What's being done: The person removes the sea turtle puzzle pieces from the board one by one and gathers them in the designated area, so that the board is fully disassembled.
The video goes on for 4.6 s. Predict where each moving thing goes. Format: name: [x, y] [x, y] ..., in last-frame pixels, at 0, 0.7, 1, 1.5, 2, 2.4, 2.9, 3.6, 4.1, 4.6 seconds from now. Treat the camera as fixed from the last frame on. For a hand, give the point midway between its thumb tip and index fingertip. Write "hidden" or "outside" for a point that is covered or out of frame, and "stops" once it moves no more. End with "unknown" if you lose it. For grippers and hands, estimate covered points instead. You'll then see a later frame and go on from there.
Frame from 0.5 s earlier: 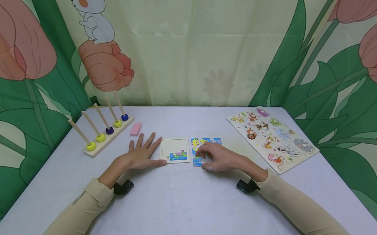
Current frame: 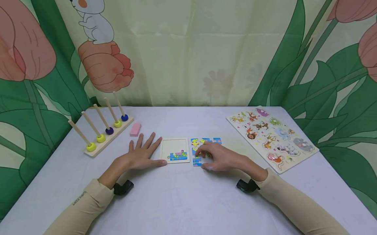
blue and green puzzle edge piece: [174, 157] [174, 157] [174, 157] [174, 157] [174, 157] [174, 157] [174, 157] [174, 156] [181, 157] [196, 157]
right hand: [201, 163] [183, 157] [178, 156] [176, 157] [177, 156] [177, 156] [176, 157] [176, 157] [183, 158] [197, 158]

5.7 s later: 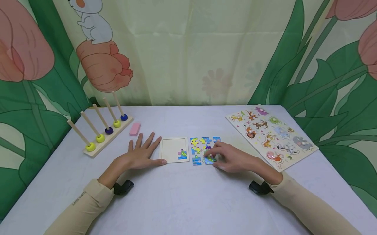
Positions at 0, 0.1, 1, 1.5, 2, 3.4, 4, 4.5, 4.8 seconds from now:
blue, green and pink puzzle corner piece: [183, 155] [183, 155] [183, 155] [183, 155] [183, 155] [182, 155] [182, 154] [187, 154] [195, 154]
right hand: [211, 163] [211, 163] [211, 162] [208, 161] [192, 158] [183, 156] [183, 156] [188, 155] [196, 156]

